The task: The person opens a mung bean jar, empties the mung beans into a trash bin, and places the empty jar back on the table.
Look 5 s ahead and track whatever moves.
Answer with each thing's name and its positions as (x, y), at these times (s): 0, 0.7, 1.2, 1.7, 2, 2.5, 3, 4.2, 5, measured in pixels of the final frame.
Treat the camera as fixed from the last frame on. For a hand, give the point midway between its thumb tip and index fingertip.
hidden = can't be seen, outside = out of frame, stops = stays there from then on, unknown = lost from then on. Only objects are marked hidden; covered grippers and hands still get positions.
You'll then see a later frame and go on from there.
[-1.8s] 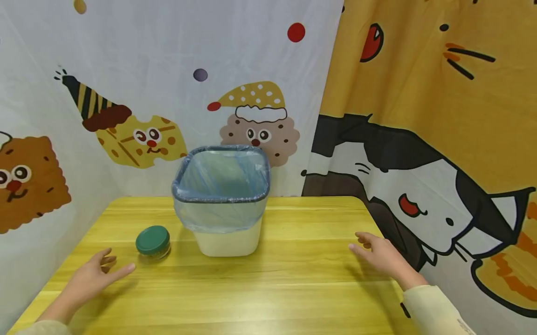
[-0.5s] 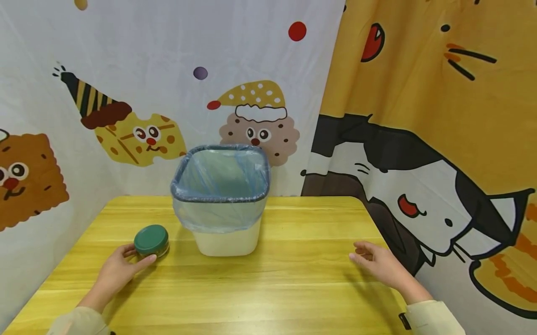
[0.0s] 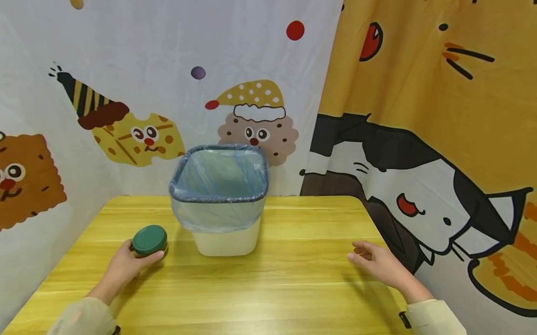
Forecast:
clear jar of mung beans: (151, 248) (151, 247) (137, 242) (133, 246) (139, 250) (147, 254) (153, 255) (173, 262) (183, 263)
green jar lid: (149, 239) (149, 239) (136, 232) (132, 235) (138, 239) (146, 243) (152, 245) (175, 253) (185, 254)
left hand: (149, 247) (153, 243) (143, 237) (139, 240) (145, 245) (153, 248) (160, 250) (182, 256) (192, 258)

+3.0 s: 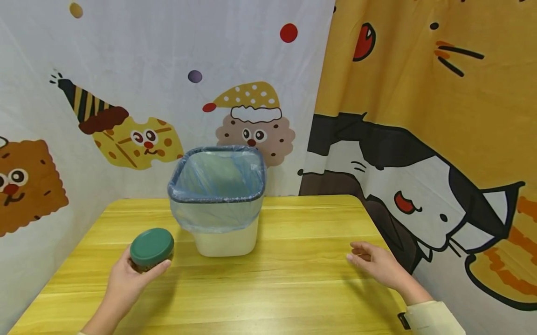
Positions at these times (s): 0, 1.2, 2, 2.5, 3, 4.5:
clear jar of mung beans: (153, 256) (172, 262) (183, 263) (188, 262) (196, 263) (210, 267)
green jar lid: (152, 246) (174, 253) (184, 254) (189, 254) (198, 255) (212, 259)
left hand: (160, 250) (181, 256) (191, 258) (196, 258) (205, 259) (220, 265)
right hand: (350, 252) (348, 254) (347, 255) (346, 256) (345, 257) (340, 260)

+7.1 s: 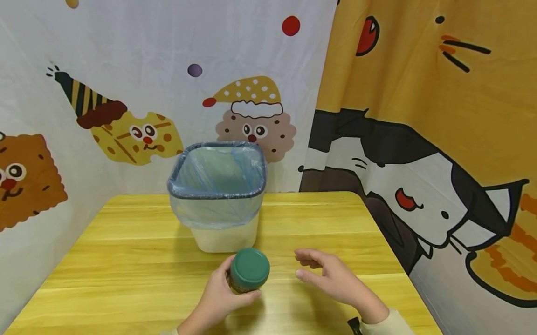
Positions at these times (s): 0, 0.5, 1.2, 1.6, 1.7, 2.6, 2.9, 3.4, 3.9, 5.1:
clear jar of mung beans: (248, 274) (255, 276) (262, 278) (267, 279) (268, 280) (268, 281) (266, 283) (266, 284) (265, 282) (266, 274)
green jar lid: (250, 267) (259, 270) (269, 271) (274, 268) (274, 268) (277, 268) (275, 270) (275, 270) (276, 269) (276, 263)
left hand: (256, 274) (262, 277) (270, 278) (277, 276) (278, 276) (283, 282) (283, 284) (282, 284) (279, 287) (273, 259)
right hand: (296, 263) (282, 263) (266, 272) (267, 260) (268, 259) (271, 261) (269, 262) (269, 262) (270, 262) (272, 257)

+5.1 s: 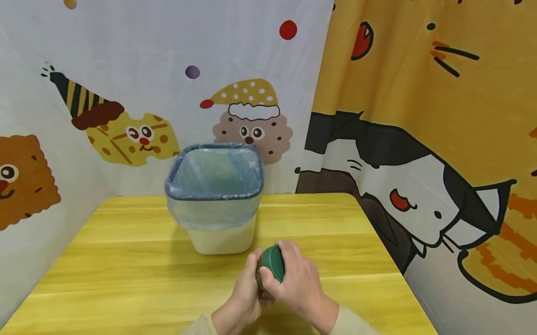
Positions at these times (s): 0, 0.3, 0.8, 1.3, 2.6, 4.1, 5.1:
left hand: (270, 259) (269, 260) (262, 251) (265, 254) unknown

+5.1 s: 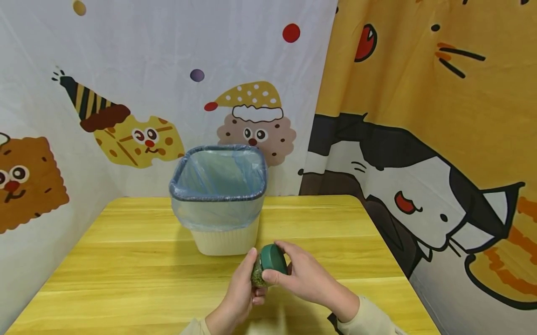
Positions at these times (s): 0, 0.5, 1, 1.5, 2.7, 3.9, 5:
right hand: (270, 257) (270, 259) (269, 258) (269, 258) (270, 258) (270, 259) (266, 271)

